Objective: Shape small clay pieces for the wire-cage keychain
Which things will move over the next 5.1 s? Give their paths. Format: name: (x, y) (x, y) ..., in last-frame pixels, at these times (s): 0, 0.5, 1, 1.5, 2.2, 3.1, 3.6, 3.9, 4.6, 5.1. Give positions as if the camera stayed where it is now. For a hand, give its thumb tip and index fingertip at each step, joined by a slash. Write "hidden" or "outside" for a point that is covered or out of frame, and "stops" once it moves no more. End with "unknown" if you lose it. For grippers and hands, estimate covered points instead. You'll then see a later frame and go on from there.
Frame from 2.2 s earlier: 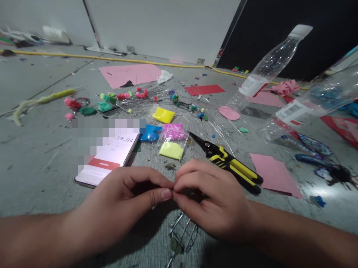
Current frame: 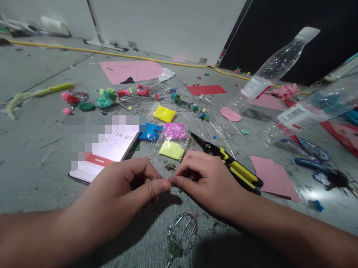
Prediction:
small gray-green clay piece: (168, 179) hidden hidden hidden hidden (166, 194) (172, 182) hidden hidden hidden
left hand: (168, 179)/(157, 196) (168, 177)/(174, 192) (168, 183)/(170, 196) (167, 180)/(174, 184) (168, 181)/(173, 191) (169, 184)/(174, 190) (166, 180)/(169, 180) (170, 183)/(177, 189) (168, 191)/(161, 192) (169, 188)/(177, 197)
right hand: (166, 178)/(178, 182) (170, 186)/(181, 184) (185, 159)/(175, 161) (181, 168)/(176, 169) (183, 173)/(177, 176) (195, 177)/(195, 192) (173, 192)/(171, 188) (171, 193)/(165, 191) (171, 196)/(164, 196) (180, 180)/(173, 185)

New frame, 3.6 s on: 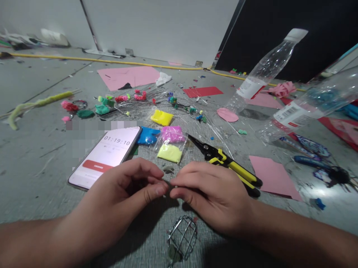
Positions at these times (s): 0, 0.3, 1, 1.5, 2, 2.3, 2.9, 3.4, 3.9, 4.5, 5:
left hand: (164, 184)/(166, 184) (168, 187)/(175, 192) (166, 195)/(159, 197) (167, 192)/(175, 200) (168, 193)/(172, 211) (164, 187)/(173, 196) (167, 190)/(170, 190) (165, 187)/(172, 201) (170, 204)/(177, 219) (165, 199)/(175, 212) (164, 201)/(157, 226)
right hand: (170, 196)/(168, 192) (169, 197)/(162, 195) (168, 200)/(162, 200) (176, 184)/(170, 189) (182, 193)/(164, 186) (187, 184)/(168, 183) (186, 183)/(169, 182) (180, 192)/(171, 195) (163, 217)/(159, 210) (170, 206)/(158, 209) (159, 216)/(163, 209)

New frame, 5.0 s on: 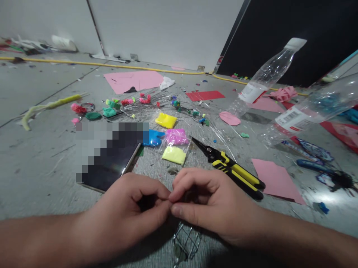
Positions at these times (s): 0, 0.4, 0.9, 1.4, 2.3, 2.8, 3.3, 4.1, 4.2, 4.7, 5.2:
small gray-green clay piece: hidden hidden hidden hidden (191, 184) (188, 182) (187, 185) (186, 185) (186, 185) (187, 199) (187, 191)
left hand: (171, 199)/(164, 223) (171, 190)/(178, 197) (176, 199)/(177, 204) (179, 193)/(175, 201) (202, 183)/(192, 187) (198, 185)/(192, 187) (198, 191)/(190, 185) (192, 185)/(186, 185) (194, 186)/(185, 183) (195, 204)/(187, 198) (195, 197)/(187, 189)
right hand: (167, 212)/(170, 206) (186, 175)/(181, 179) (185, 174)/(188, 176) (193, 159)/(191, 173) (190, 187)/(207, 207) (186, 188)/(206, 210) (183, 189)/(207, 206) (185, 189)/(204, 204) (186, 189)/(204, 205) (182, 207)/(203, 214) (185, 197)/(202, 208)

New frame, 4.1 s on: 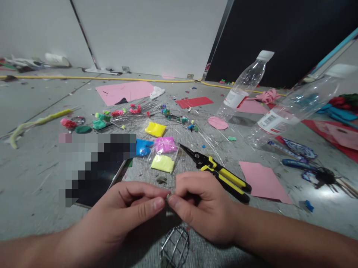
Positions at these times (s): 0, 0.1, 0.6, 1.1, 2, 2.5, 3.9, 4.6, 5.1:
small gray-green clay piece: (168, 197) (168, 198) (168, 211) (169, 203) (168, 209) (166, 211) hidden hidden hidden
left hand: (171, 198)/(168, 197) (172, 199)/(166, 195) (173, 217)/(169, 211) (173, 210)/(169, 201) (175, 209)/(171, 208) (168, 217)/(169, 208) (161, 188)/(164, 171) (172, 193)/(173, 191) (167, 190)/(166, 198)
right hand: (167, 201)/(186, 216) (168, 202)/(186, 217) (164, 220)/(185, 225) (168, 209)/(184, 219) (165, 219)/(188, 226) (152, 235)/(186, 223) (159, 200)/(157, 194) (167, 189)/(162, 195) (167, 189)/(165, 196)

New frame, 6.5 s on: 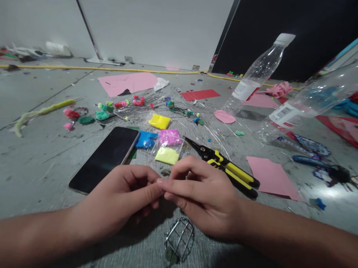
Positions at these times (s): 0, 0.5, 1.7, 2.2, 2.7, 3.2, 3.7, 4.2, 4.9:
left hand: (174, 189)/(162, 201) (170, 203)/(154, 212) (162, 182)/(164, 193) (161, 196)/(164, 214) (163, 193)/(166, 210) (162, 196)/(164, 210) (159, 184)/(161, 198) (161, 187)/(164, 199) (163, 191)/(166, 204)
right hand: (170, 193)/(154, 191) (157, 203)/(160, 201) (167, 188)/(164, 190) (162, 205)/(152, 204) (164, 206)/(154, 205) (152, 216)/(167, 194) (177, 177)/(187, 196) (165, 203)/(162, 209) (171, 201)/(145, 197)

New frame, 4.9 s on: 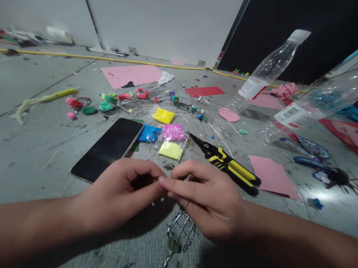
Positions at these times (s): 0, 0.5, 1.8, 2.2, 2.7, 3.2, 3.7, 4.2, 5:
small gray-green clay piece: hidden hidden hidden hidden (171, 185) (169, 178) (172, 180) (168, 173) (173, 188)
left hand: (167, 183)/(169, 196) (163, 186)/(162, 199) (161, 194)/(155, 198) (162, 191)/(159, 199) (176, 180)/(152, 202) (168, 177)/(158, 194) (177, 181)/(169, 194) (174, 176)/(169, 190) (175, 194)/(172, 202)
right hand: (176, 193)/(151, 188) (166, 192)/(158, 191) (181, 169)/(183, 176) (184, 168)/(184, 175) (180, 187)/(174, 188) (180, 187)/(167, 181) (180, 188)/(170, 187) (179, 182)/(168, 182) (176, 193)/(179, 204)

